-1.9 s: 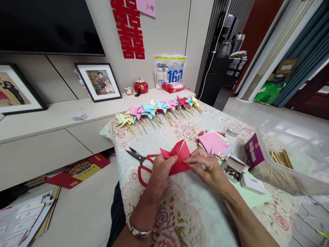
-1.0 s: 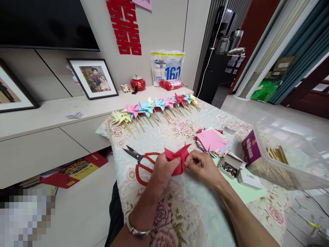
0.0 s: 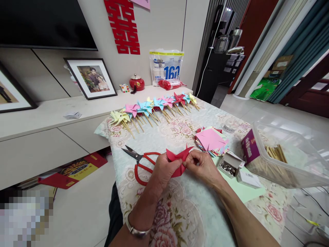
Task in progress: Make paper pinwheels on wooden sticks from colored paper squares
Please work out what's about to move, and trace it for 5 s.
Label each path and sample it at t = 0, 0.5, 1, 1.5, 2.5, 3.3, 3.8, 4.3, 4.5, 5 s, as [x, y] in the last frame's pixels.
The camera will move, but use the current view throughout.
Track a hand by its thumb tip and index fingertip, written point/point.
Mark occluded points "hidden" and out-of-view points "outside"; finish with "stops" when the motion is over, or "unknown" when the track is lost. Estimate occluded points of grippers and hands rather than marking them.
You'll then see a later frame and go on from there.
red paper pinwheel: [179, 161] [181, 160] [185, 169] [186, 171] [188, 155] [181, 159] [183, 161] [178, 158] stops
left hand: [184, 160]/[182, 162] [184, 160]/[182, 163] [188, 171]/[185, 172] [186, 174]/[186, 172] [191, 162]/[189, 155] [185, 158]/[185, 155] [187, 160]/[188, 158] [182, 156]/[182, 153] [179, 155]/[177, 154] [181, 156]/[180, 154]
right hand: [185, 163]/[189, 167] [191, 151]/[192, 152] [190, 168]/[184, 143] [193, 171]/[181, 149] [191, 156]/[192, 137] [187, 158]/[186, 141] [187, 160]/[187, 141] [187, 158]/[188, 143] [189, 158]/[186, 151] [185, 164]/[184, 166]

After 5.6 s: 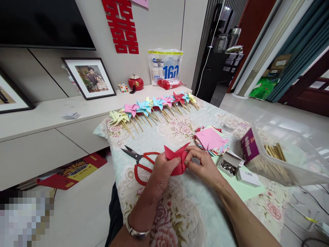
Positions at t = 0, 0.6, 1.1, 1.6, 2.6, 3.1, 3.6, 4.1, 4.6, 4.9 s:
right hand: [186, 162]/[187, 166] [187, 163]/[188, 167] [185, 162]/[188, 167] [185, 158]/[186, 142] [196, 154]/[194, 145] [232, 166]/[231, 170] [232, 165]/[230, 170] [232, 164]/[230, 168] [232, 162]/[230, 167] [230, 165]/[227, 168]

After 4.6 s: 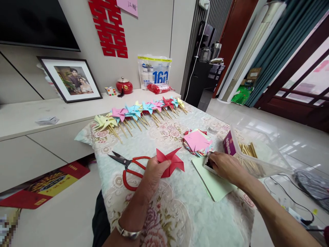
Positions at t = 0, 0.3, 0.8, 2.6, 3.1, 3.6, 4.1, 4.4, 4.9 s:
red paper pinwheel: [170, 162] [170, 161] [170, 162] [163, 156] [165, 157] stops
right hand: [215, 161]/[214, 166] [213, 164]/[211, 167] [212, 162]/[212, 167] [173, 158]/[172, 163] [172, 157]/[174, 163] [172, 158]/[174, 162] [173, 157]/[175, 162] stops

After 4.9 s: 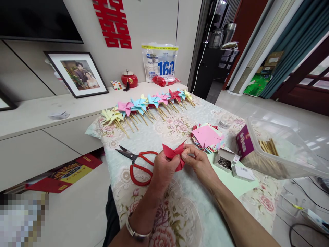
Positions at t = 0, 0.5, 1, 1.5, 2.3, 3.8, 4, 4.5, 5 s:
right hand: [181, 155]/[184, 160] [185, 151]/[187, 156] [181, 154]/[183, 158] [180, 154]/[182, 158] [181, 155]/[182, 159] [179, 156]/[181, 149] [180, 155]/[181, 140] [180, 154]/[183, 142] [180, 154]/[183, 144]

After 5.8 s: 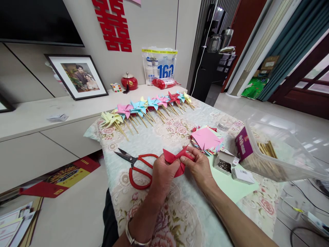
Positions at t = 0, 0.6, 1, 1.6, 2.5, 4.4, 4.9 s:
red paper pinwheel: [178, 159] [178, 158] [177, 159] [179, 159] [178, 158] [175, 153] [173, 151]
left hand: [182, 158]/[179, 156] [183, 158]/[181, 155] [182, 159]/[178, 154] [180, 155]/[179, 156] [183, 159]/[179, 153] [180, 154]/[177, 154] [177, 153]/[173, 158]
right hand: [179, 157]/[183, 148] [180, 155]/[183, 148] [181, 156]/[182, 153] [182, 159]/[184, 146] [182, 158]/[186, 162] unknown

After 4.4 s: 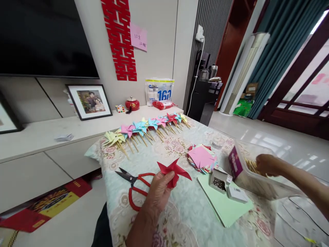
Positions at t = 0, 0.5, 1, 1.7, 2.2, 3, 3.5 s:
red paper pinwheel: [173, 171] [171, 169] [172, 170] [170, 169] [179, 177] [176, 204] [174, 211]
thin wooden stick: hidden hidden [245, 136] [180, 178] [178, 179] [174, 179] [172, 181]
left hand: [178, 171]/[175, 172] [175, 170]/[172, 176] [174, 173]/[173, 170] [174, 168]/[173, 167] [183, 177]/[181, 173] [163, 168]/[174, 175] [169, 169]/[170, 166]

